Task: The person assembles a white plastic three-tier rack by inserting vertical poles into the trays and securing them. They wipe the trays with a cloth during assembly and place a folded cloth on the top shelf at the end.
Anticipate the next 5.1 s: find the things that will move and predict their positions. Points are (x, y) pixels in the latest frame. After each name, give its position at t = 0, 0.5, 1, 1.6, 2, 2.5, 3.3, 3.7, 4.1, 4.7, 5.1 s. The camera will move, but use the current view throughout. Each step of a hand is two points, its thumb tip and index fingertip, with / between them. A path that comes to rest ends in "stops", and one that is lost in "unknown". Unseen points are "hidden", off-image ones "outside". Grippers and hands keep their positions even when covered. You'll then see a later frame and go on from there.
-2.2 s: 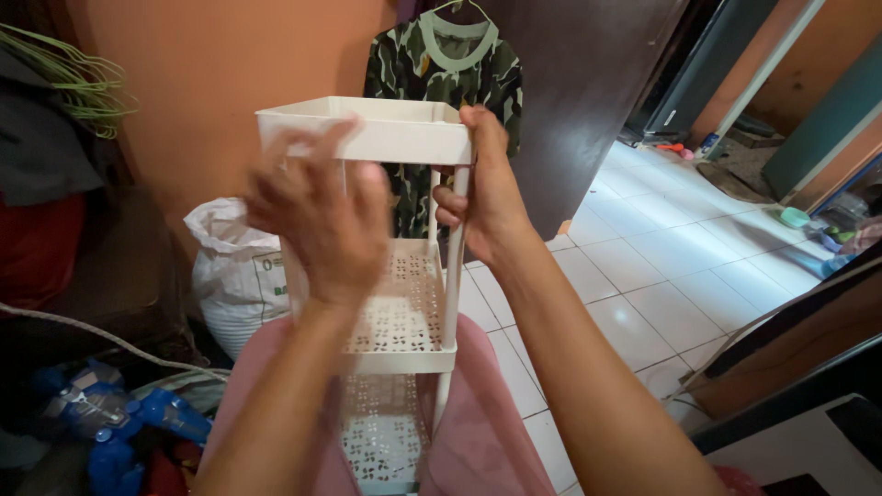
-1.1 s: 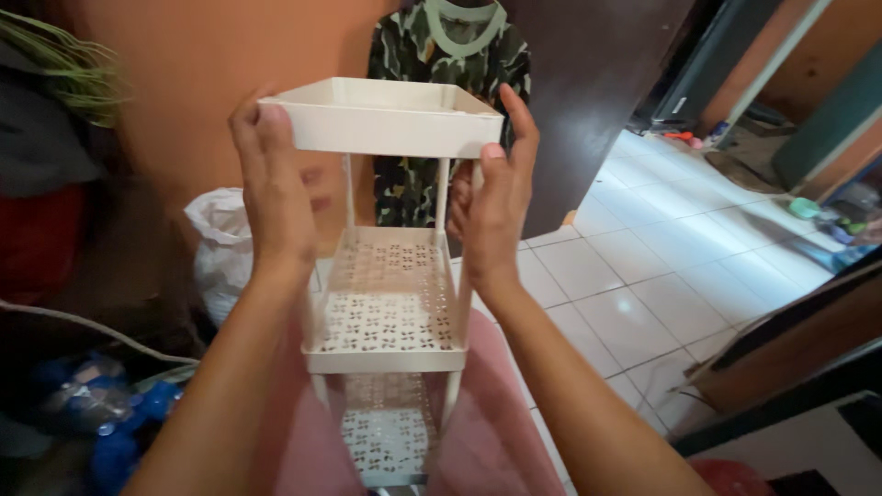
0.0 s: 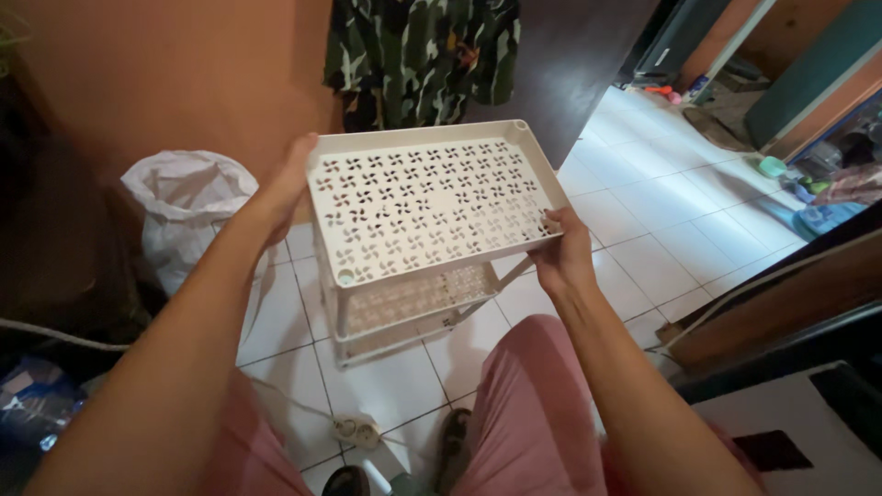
white plastic three-tier rack: (425, 241) (404, 249) (381, 271) (384, 271) (384, 271) (384, 271) (384, 271) (384, 271) (375, 276) (377, 275) (379, 283)
left hand: (316, 138)/(341, 151) (311, 241)/(304, 194) (295, 247)/(284, 204) (359, 223)/(338, 183) (364, 223)/(336, 188) (351, 213)/(332, 189) (361, 253)/(324, 211) (361, 261)/(325, 213) (354, 254)/(354, 242) (321, 286)/(299, 274) (132, 241)/(127, 212)
right hand: (553, 213)/(542, 201) (499, 239)/(498, 230) (468, 260)/(471, 257) (434, 225)/(450, 193) (429, 236)/(442, 204) (429, 237)/(441, 208) (427, 233)/(440, 204) (354, 264)/(345, 246) (405, 293)/(406, 289) (424, 273)/(438, 274) (243, 256)/(237, 248)

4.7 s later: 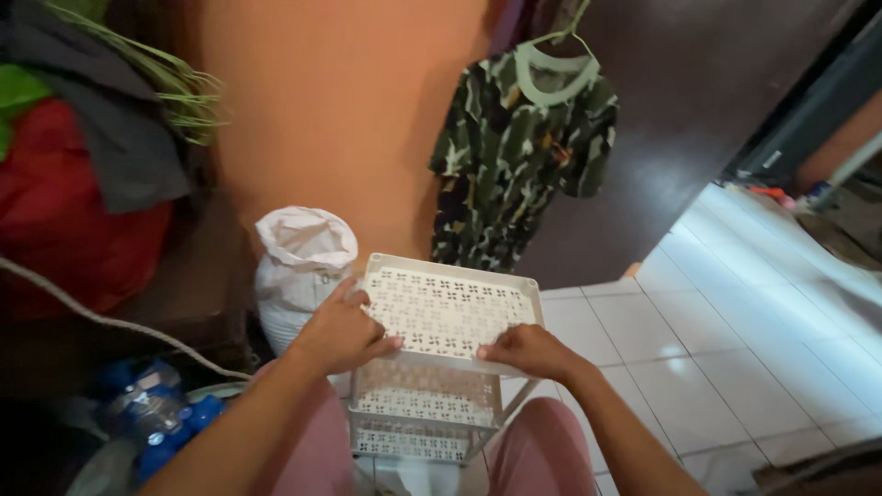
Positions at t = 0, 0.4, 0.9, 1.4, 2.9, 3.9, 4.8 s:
green checked cloth: hidden outside outside (217, 232) (379, 335) (412, 342) (470, 310)
left hand: (390, 355)/(372, 340) (256, 298)/(258, 274) (187, 350)/(176, 355) (182, 333)/(214, 318) (349, 321)/(366, 316) (361, 313)/(373, 308) (361, 320)/(364, 305)
right hand: (485, 356)/(498, 359) (334, 321)/(330, 312) outside (274, 236)/(277, 216) (390, 353)/(367, 353) (430, 364)/(408, 363) (464, 314)/(465, 301)

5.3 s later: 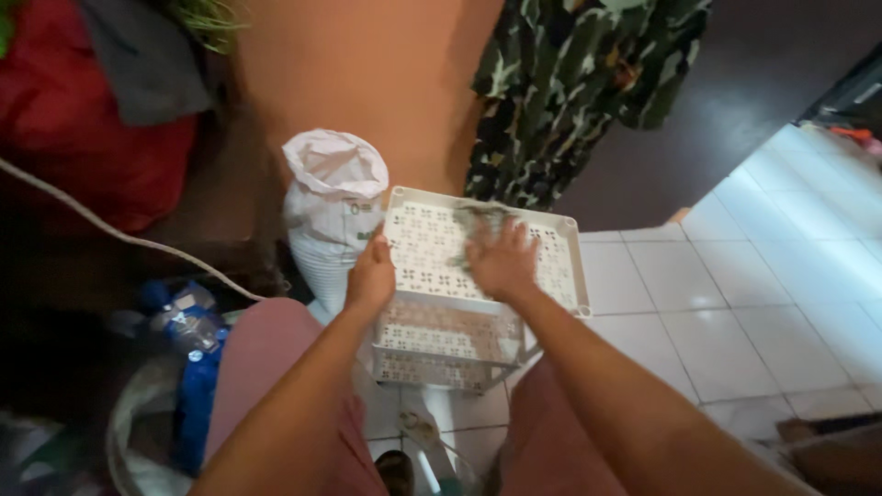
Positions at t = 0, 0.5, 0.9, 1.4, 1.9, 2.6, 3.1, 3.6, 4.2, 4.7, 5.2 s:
white plastic three-tier rack: (466, 289) (474, 288) (470, 293) (467, 291) (468, 280) (471, 291) (481, 296) (482, 299) (486, 308) stops
green checked cloth: (482, 231) (414, 256) (473, 280) (448, 270) (465, 215) (453, 280) (529, 293) (591, 258) (592, 307) (626, 308) (596, 334)
left hand: (380, 239)/(383, 224) (382, 237)/(388, 221) (380, 232)/(388, 229) (379, 235)/(382, 232) (383, 239)/(381, 230) (381, 239)/(383, 234) (390, 234)/(387, 243) (400, 235)/(401, 238) (396, 242)/(396, 239) (488, 337)/(487, 315) (460, 323)/(430, 297)
right hand: (471, 246)/(484, 220) (425, 284)/(408, 259) (504, 301)/(473, 296) (459, 286)/(442, 273) (464, 243)/(460, 214) (439, 286)/(424, 283) (546, 316)/(521, 309) (599, 286)/(593, 278) (568, 328)/(581, 313) (674, 306)/(640, 286) (639, 288)/(613, 280)

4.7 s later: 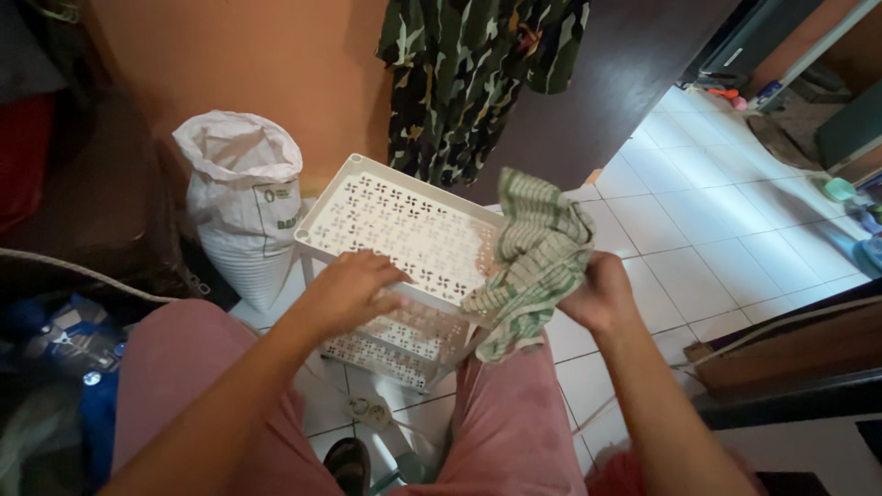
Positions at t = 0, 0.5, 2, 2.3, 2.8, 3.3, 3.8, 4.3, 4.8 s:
white plastic three-tier rack: (402, 276) (409, 275) (341, 272) (342, 273) (353, 276) (356, 270) (353, 298) (215, 350) (215, 350)
green checked cloth: (531, 262) (500, 287) (403, 271) (403, 271) (395, 271) (398, 274) (397, 280) (324, 243) outside
left hand: (403, 304)/(403, 283) (375, 294)/(342, 272) (307, 242)/(302, 213) (309, 244)/(306, 213) (306, 249)/(302, 218) (299, 247)/(294, 216) (294, 252)/(279, 220) (269, 253)/(292, 247) (38, 257)/(104, 263)
right hand: (571, 254)/(541, 240) (535, 239)/(511, 234) (337, 242)/(350, 258) (332, 244)/(348, 255) (315, 240)/(312, 251) (319, 256)/(326, 266) (355, 232)/(340, 242) (301, 164)/(280, 158) outside

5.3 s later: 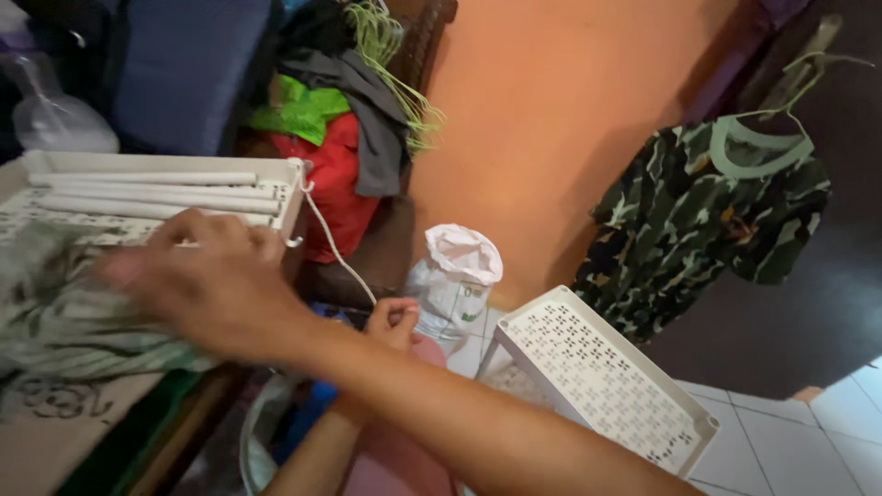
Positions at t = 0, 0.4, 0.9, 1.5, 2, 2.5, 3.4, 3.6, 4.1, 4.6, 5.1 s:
white plastic three-tier rack: (593, 393) (593, 393) (593, 393) (593, 393) (623, 402) (591, 359) (585, 363) (586, 361) (582, 368) (590, 370) (591, 371)
green checked cloth: (76, 310) (116, 311) stops
white plastic pole: (149, 211) (146, 210) (238, 89) (700, 294) (665, 372) (638, 334) (573, 322) (578, 333) (573, 334) (579, 334) (647, 373)
left hand: (415, 309)/(410, 305) (412, 293)/(415, 287) (417, 296)/(422, 295) (482, 334)/(479, 319) (537, 382)/(523, 343) (563, 400)/(514, 375) (526, 389)/(529, 391) (526, 395)/(527, 395) (521, 409)/(525, 402) (528, 398)/(536, 398) (528, 395)/(515, 399)
right hand: (116, 294)/(119, 276) (242, 231)/(248, 217) (270, 200)/(285, 182) (634, 312)/(618, 301) (628, 353)/(616, 360) (609, 316)/(600, 348) (545, 323)/(542, 356) (542, 336)/(541, 367) (532, 343)/(535, 368) (539, 338)/(536, 364) (579, 398)/(582, 384)

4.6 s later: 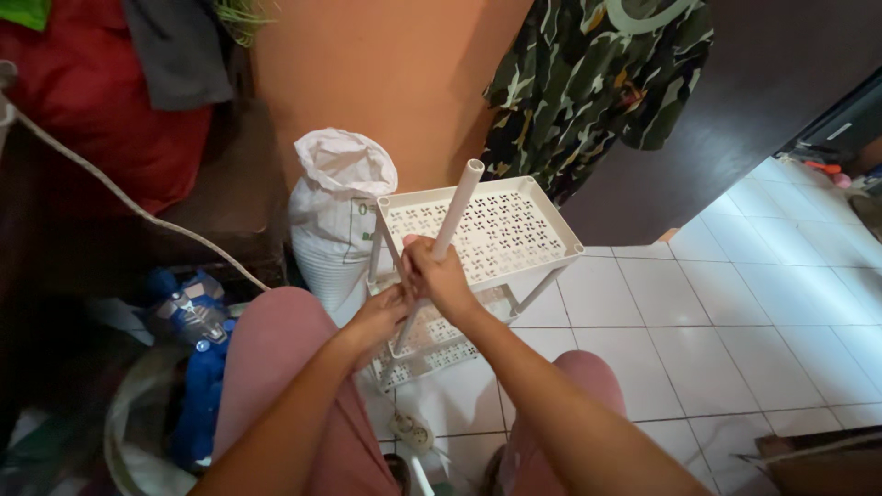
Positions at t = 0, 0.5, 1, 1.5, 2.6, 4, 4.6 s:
white plastic three-tier rack: (466, 269) (462, 275) (466, 285) (434, 258) (409, 242) (437, 277) (451, 271)
white plastic pole: (448, 229) (522, 258) (544, 279) (562, 219) (583, 244) stops
white plastic pole: hidden hidden hidden hidden outside (530, 223) (483, 214)
left hand: (414, 297)/(423, 292) (412, 296)/(401, 302) (404, 241)/(398, 256) (402, 264)/(406, 279) (271, 281)/(284, 281) (415, 289)/(425, 289) (424, 298)/(432, 292)
right hand: (410, 236)/(413, 265) (462, 290)/(462, 275) (496, 289)/(502, 285) (503, 253)/(561, 254) outside (492, 206)/(484, 248) (444, 221)/(454, 254)

